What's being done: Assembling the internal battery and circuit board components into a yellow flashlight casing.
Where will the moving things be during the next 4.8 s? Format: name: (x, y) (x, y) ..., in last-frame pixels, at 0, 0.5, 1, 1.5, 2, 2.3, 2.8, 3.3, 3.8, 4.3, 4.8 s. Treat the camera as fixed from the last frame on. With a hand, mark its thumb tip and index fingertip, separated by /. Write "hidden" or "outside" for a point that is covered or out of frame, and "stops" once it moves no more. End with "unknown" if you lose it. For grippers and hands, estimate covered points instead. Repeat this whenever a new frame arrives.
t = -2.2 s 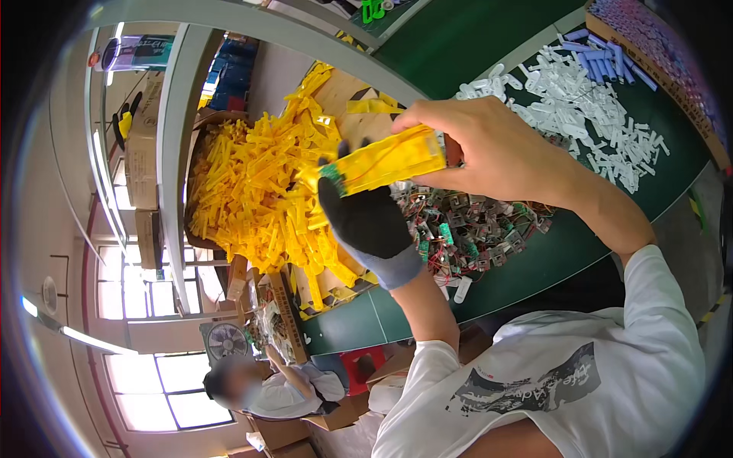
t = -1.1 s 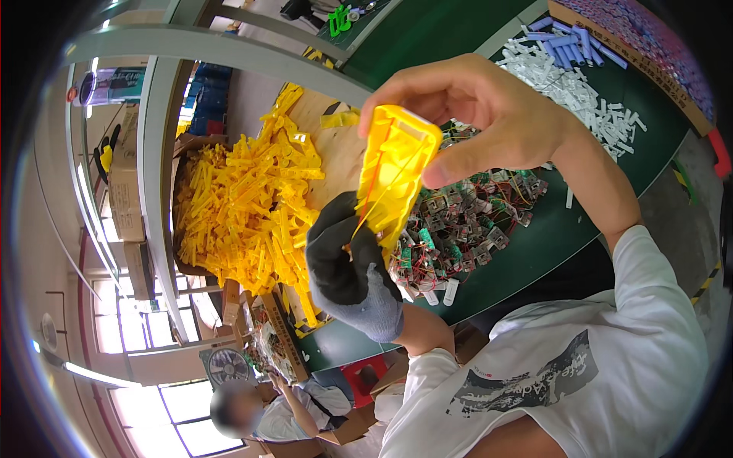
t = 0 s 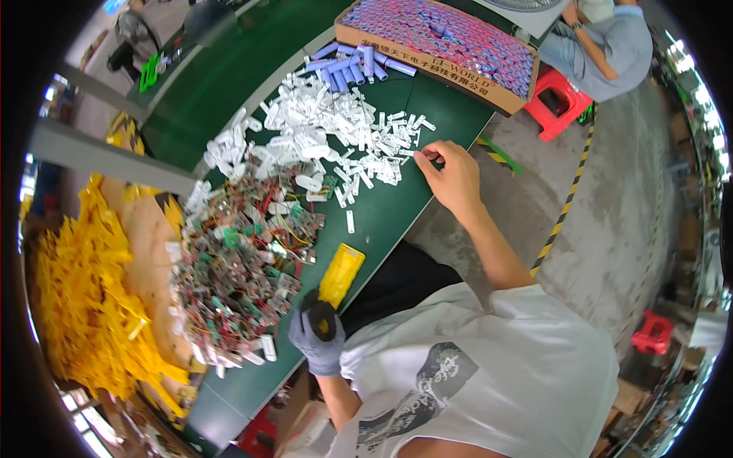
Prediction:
small white plastic insert: hidden (425, 148) (364, 244) (370, 247) (364, 245) (357, 252) stops
purple cylindrical battery: hidden hidden hidden hidden hidden hidden hidden (360, 59) (329, 77) (345, 173) (358, 182)
left hand: (327, 310)/(321, 304) (332, 305)/(324, 301) (339, 304)/(330, 299) (342, 304)/(333, 302) (345, 302)/(333, 299) (342, 304)/(330, 301) (347, 302)/(334, 298) (340, 301)/(331, 298) stops
right hand: (420, 156)/(428, 154) (429, 142)/(432, 142) (364, 240)/(361, 235) (364, 242)/(361, 237) (362, 242)/(353, 234) (360, 239)/(345, 227) (331, 141)/(326, 128) (362, 56)/(358, 49) (352, 63)/(349, 63) (357, 143)/(353, 141) (368, 178)/(370, 168)

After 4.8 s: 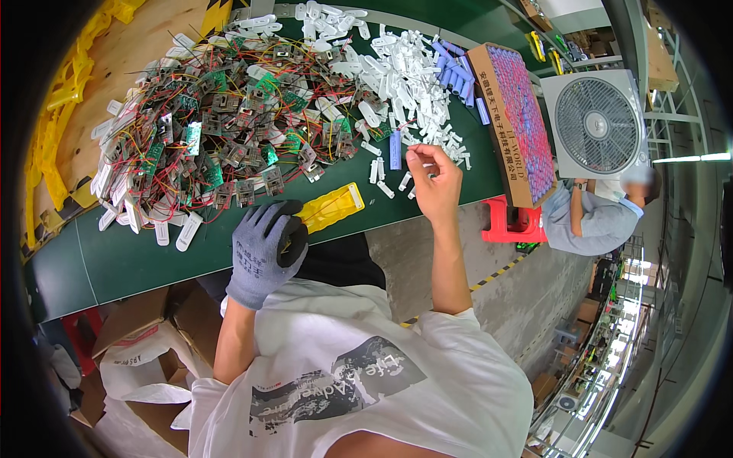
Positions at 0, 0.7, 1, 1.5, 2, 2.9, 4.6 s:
yellow flashlight casing: (325, 211) (323, 210) (319, 213) (312, 211) (259, 223) (285, 203) (297, 212)
purple cylindrical battery: (395, 150) (331, 208) (324, 213) (325, 209) (287, 240) (286, 226) (301, 248)
white plastic switch piece: hidden hidden hidden hidden hidden (360, 105) (343, 217)
left hand: (295, 234)/(296, 224) (299, 234)/(298, 225) (301, 238)/(297, 222) (301, 235)/(300, 203) (299, 256)/(239, 214) (287, 186)/(288, 167) (305, 195)/(307, 185)
right hand: (409, 154)/(412, 149) (347, 210)/(346, 196) (335, 220)/(333, 213) (340, 220)/(327, 210) (305, 267)/(315, 238) (361, 108)/(376, 103) (322, 224)/(322, 229)

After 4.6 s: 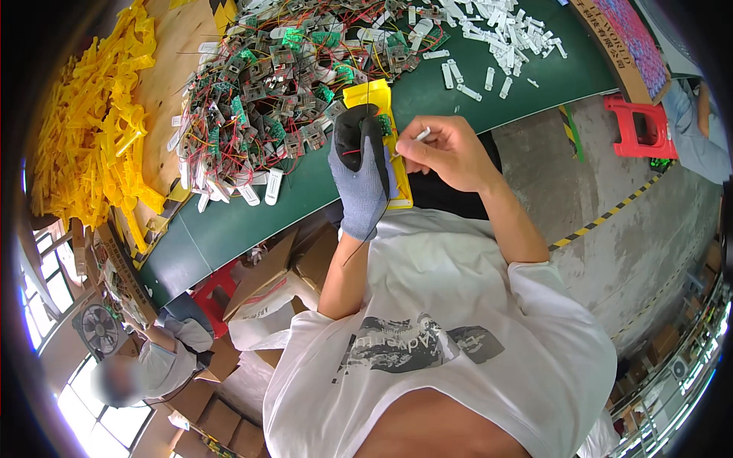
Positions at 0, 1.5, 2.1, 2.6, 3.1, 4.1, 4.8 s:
yellow flashlight casing: (385, 143) (380, 136) outside outside outside stops
purple cylindrical battery: (391, 177) (399, 176) outside outside outside stops
white plastic switch piece: (421, 135) (389, 124) hidden hidden hidden hidden hidden
right hand: (398, 148)/(403, 153) (395, 139)/(389, 112) (361, 145)/(358, 131) (262, 232)/(256, 220) (333, 196)/(337, 188) (356, 124)/(365, 122) (439, 53)/(411, 62)

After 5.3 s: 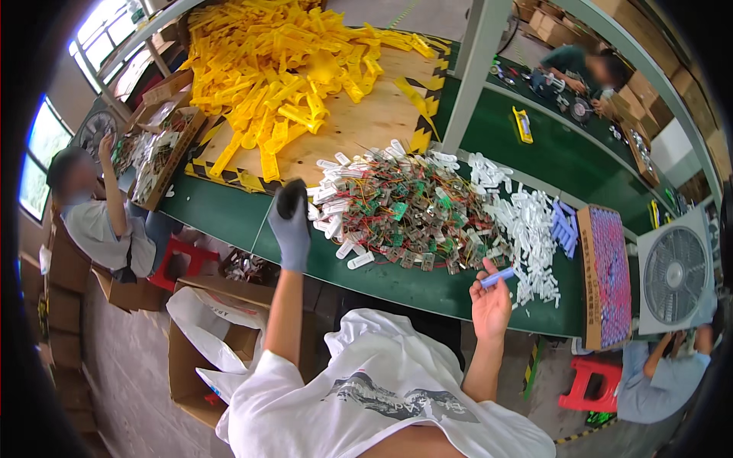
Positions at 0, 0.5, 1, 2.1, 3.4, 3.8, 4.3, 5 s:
purple cylindrical battery: (497, 277) (464, 276) (494, 277) (558, 275) stops
yellow flashlight casing: hidden (260, 164) (367, 222) (435, 268) (427, 259) (421, 244) (377, 250) (387, 255)
green circuit board with wires: hidden hidden hidden (506, 250) (513, 278) (509, 304) (507, 309) (459, 297)
left hand: (304, 194)/(297, 180) (260, 183)/(244, 166) (366, 261)/(350, 227) (433, 292)/(435, 266) (434, 264)/(449, 247) (427, 251)/(445, 233) (406, 261)/(407, 238) (417, 270)/(420, 250)
right hand: (504, 276)/(490, 265) (462, 277)/(456, 272) (487, 269)/(481, 272) (503, 254)/(511, 240) (521, 278)/(512, 266) (507, 311)/(507, 285) (496, 299)/(509, 311) (443, 290)/(445, 271)

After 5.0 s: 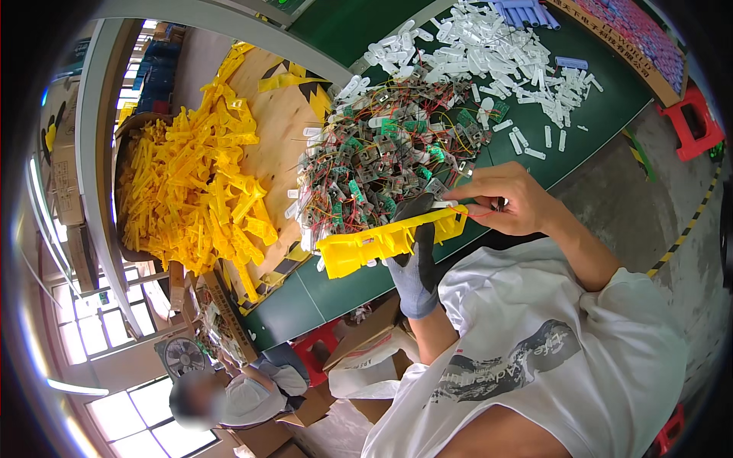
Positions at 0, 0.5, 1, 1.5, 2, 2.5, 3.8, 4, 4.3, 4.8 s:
yellow flashlight casing: (392, 240) (372, 235) (395, 236) (351, 231) (339, 244) (415, 202) (452, 192) stops
green circuit board with wires: (495, 204) (494, 182) (481, 204) (484, 199) (475, 182) (459, 194) (449, 181) (451, 183) (447, 181) (444, 180)
left hand: (430, 223)/(414, 200) (397, 223)/(375, 204) (430, 226)/(410, 207) (368, 220)/(349, 216) (369, 223)/(339, 222) (456, 222)/(421, 204) (433, 199)/(449, 182) (439, 199)/(452, 181) (445, 194)/(447, 181) (442, 191)/(444, 183)
right hand: (473, 212)/(453, 197) (465, 194)/(467, 194) (453, 212)/(479, 203) (465, 221)/(470, 204) (470, 194)/(470, 173) (444, 187)/(457, 194) (460, 178)/(455, 171) (462, 178)/(457, 171) (458, 174)/(461, 169) (455, 176)/(464, 177)

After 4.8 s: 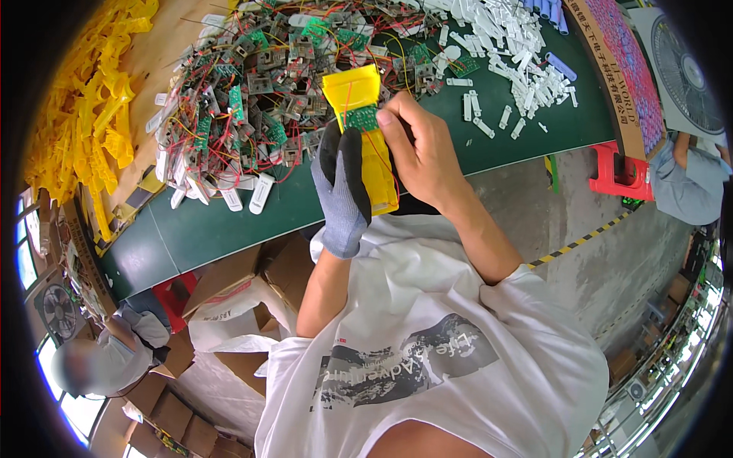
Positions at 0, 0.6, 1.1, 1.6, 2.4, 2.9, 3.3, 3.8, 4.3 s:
yellow flashlight casing: (364, 140) (371, 146) (348, 126) (375, 141) (395, 160) (403, 161) (405, 160) (407, 159) (401, 160)
green circuit board with wires: (361, 118) (373, 127) (323, 118) hidden hidden hidden hidden hidden hidden
small white plastic insert: (475, 103) (475, 103) (475, 103) (475, 103) (475, 103) (475, 103) (481, 97) (449, 153) (438, 155)
left hand: (355, 131)/(360, 121) (363, 136)/(371, 118) (330, 141)/(324, 111) (386, 169)/(390, 126) (373, 177)/(377, 158) (365, 173)/(370, 160) (377, 174)/(374, 159) (380, 174)/(378, 157) (364, 172)/(368, 157)
right hand: (379, 117)/(388, 122) (394, 98)/(408, 105) (395, 155)/(408, 99) (407, 163)/(411, 142) (427, 175)/(432, 154) (483, 108)/(484, 98) (488, 95)/(492, 94) (455, 144)/(451, 138) (441, 156)/(440, 138)

